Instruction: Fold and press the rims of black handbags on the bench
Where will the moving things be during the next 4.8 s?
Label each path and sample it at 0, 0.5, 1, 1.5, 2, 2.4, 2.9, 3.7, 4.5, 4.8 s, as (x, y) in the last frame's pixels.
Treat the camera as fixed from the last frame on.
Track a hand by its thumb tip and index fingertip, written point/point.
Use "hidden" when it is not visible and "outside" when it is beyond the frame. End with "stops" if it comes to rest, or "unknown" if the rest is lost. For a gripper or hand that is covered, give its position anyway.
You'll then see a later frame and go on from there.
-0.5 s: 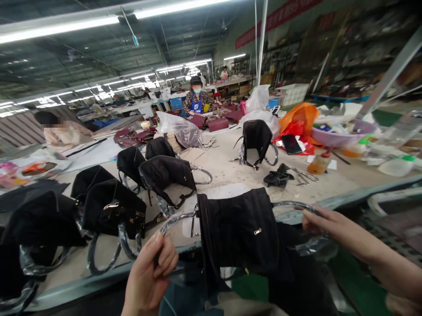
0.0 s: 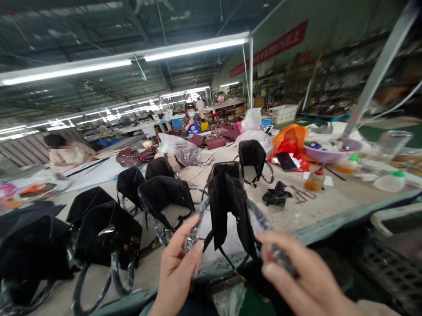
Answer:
black handbag with plastic-wrapped handles: (228, 206) (230, 221) (228, 223) (219, 231) (228, 233) (225, 228) (228, 233) (226, 231) (231, 228) (231, 227)

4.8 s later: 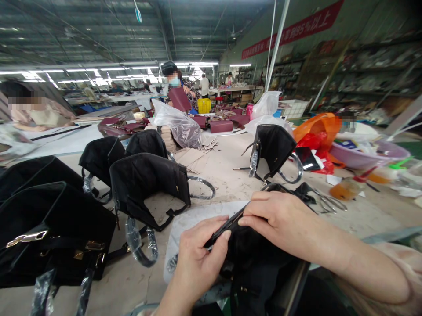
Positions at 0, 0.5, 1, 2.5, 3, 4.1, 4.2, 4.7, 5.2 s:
black handbag with plastic-wrapped handles: (264, 259) (264, 259) (265, 261) (272, 250) (265, 246) stops
left hand: (227, 234)/(234, 226) (232, 234)/(238, 224) (231, 232)/(239, 227) (233, 231)/(237, 232) (228, 226)/(230, 224) (226, 206)/(222, 214) (226, 207)/(222, 217) (231, 210)/(226, 220) (232, 211)/(227, 224)
right hand: (242, 217)/(245, 223) (242, 216)/(246, 222) (242, 216)/(248, 224) (252, 209)/(259, 215) (248, 206)/(258, 205) (254, 198)/(248, 190) (259, 194)/(252, 187) (258, 188)/(255, 189) (255, 187)/(254, 189)

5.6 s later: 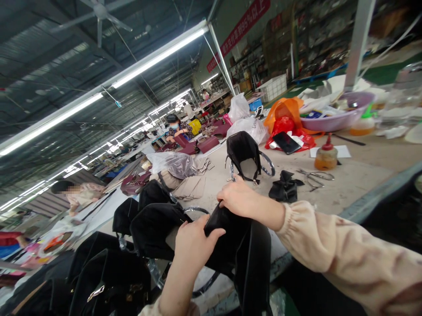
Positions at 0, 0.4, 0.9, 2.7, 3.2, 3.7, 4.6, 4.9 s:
black handbag with plastic-wrapped handles: (239, 249) (239, 249) (239, 246) (238, 239) (236, 243) (239, 242) (219, 267) (227, 259)
left hand: (219, 229)/(214, 223) (216, 215)/(213, 226) (217, 211)/(215, 220) (222, 203)/(220, 210) (228, 202)/(226, 204) (223, 199)/(221, 203) (182, 276)/(168, 299) (219, 246)/(211, 236)
right hand: (220, 203)/(224, 205) (222, 202)/(225, 205) (224, 204)/(223, 203) (234, 192)/(229, 180) outside/(240, 285) (269, 313)/(271, 298) (232, 226)/(227, 222) (231, 224)/(225, 222)

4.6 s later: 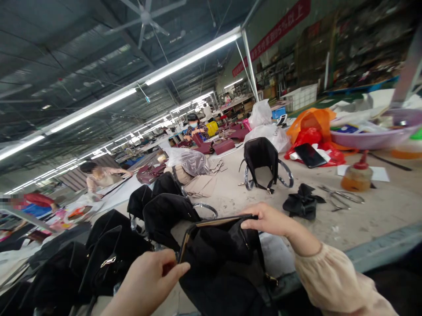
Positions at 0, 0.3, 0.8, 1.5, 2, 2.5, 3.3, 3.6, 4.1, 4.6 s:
black handbag with plastic-wrapped handles: (224, 263) (233, 258) (227, 257) (226, 257) (225, 259) (225, 260) (224, 253) stops
left hand: (188, 263)/(172, 281) (227, 244)/(219, 233) (220, 225)/(217, 233) (219, 221)/(213, 231) (221, 220)/(213, 231) (221, 219)/(214, 230) (211, 222)/(208, 230) (210, 219)/(205, 228) stops
right hand: (242, 227)/(236, 223) (241, 225)/(235, 222) (235, 220)/(235, 220) (235, 219)/(241, 223) (236, 220)/(240, 223) (231, 218)/(233, 222) (227, 216)/(229, 218) (226, 215)/(229, 219) (226, 215)/(231, 220) (217, 215)/(225, 219)

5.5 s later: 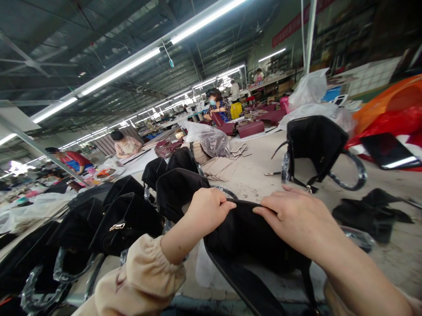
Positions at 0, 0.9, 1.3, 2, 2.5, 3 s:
left hand: (233, 203)/(225, 211) (232, 206)/(222, 215) (232, 219)/(222, 217) (237, 202)/(227, 215) stops
right hand: (259, 207)/(268, 215) (244, 208)/(251, 216) (248, 206)/(252, 214) (260, 207)/(266, 214) (259, 207)/(264, 215) (248, 207)/(252, 212)

